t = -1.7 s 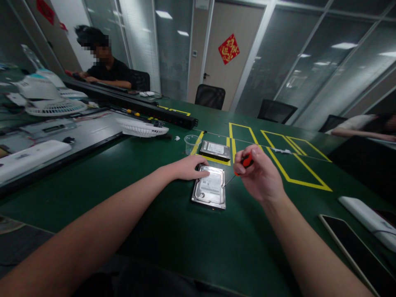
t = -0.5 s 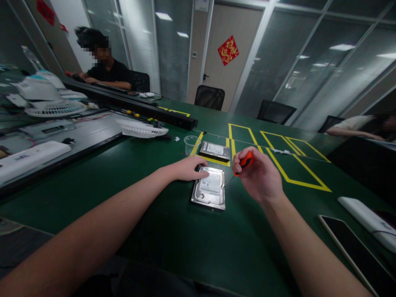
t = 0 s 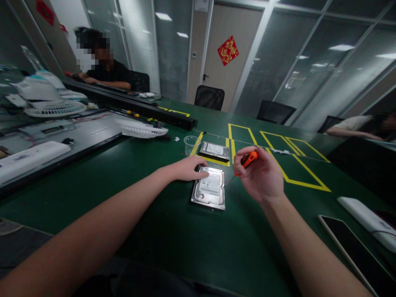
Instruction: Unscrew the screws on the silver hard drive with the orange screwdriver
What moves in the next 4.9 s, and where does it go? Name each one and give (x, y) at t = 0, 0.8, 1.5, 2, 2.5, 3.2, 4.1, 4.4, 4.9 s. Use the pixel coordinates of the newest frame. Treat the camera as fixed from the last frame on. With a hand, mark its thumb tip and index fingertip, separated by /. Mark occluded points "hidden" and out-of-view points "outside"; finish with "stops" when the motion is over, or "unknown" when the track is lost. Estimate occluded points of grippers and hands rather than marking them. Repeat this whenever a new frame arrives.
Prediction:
right hand: (257, 147)/(243, 155) (257, 147)/(246, 156) (251, 150)/(244, 157) (255, 147)/(247, 157) (253, 149)/(247, 159) stops

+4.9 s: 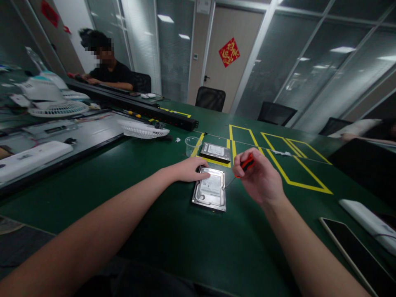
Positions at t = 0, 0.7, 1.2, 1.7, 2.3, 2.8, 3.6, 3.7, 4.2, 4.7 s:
right hand: (252, 150)/(245, 160) (253, 150)/(246, 159) (251, 152)/(241, 158) (252, 153)/(248, 162) (261, 145)/(245, 161) (254, 147)/(245, 162) (249, 151)/(244, 162) (250, 151)/(245, 161) (250, 152)/(243, 164) (247, 153)/(242, 165)

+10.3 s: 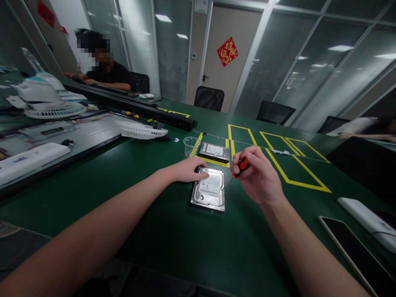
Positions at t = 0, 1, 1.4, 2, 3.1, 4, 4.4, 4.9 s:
right hand: (246, 154)/(247, 159) (255, 149)/(243, 154) (247, 154)/(247, 158) (248, 155)/(247, 160) (251, 152)/(244, 158) (246, 154)/(248, 159) (253, 151)/(244, 159) (253, 150)/(246, 157)

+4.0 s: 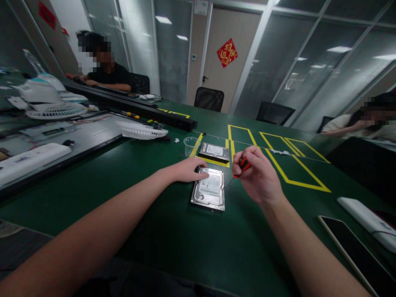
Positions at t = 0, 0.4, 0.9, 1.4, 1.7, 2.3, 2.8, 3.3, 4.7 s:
right hand: (246, 154)/(247, 158) (253, 151)/(244, 159) (253, 150)/(246, 157) (248, 153)/(247, 158) (254, 150)/(244, 157) (250, 152)/(246, 157) (248, 154)/(248, 160) (253, 150)/(245, 160) (249, 152)/(244, 161)

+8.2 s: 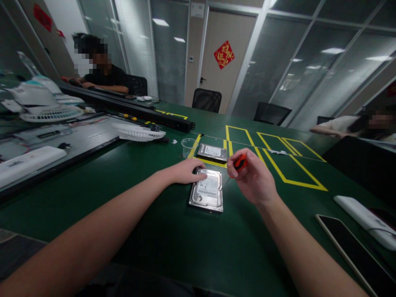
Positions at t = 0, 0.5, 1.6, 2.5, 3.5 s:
orange and black screwdriver: (238, 165) (237, 168) (228, 167) (238, 162) (234, 163)
right hand: (246, 151)/(236, 159) (245, 153)/(236, 161) (229, 160)/(224, 171) (251, 148)/(232, 151) (244, 151)/(228, 155)

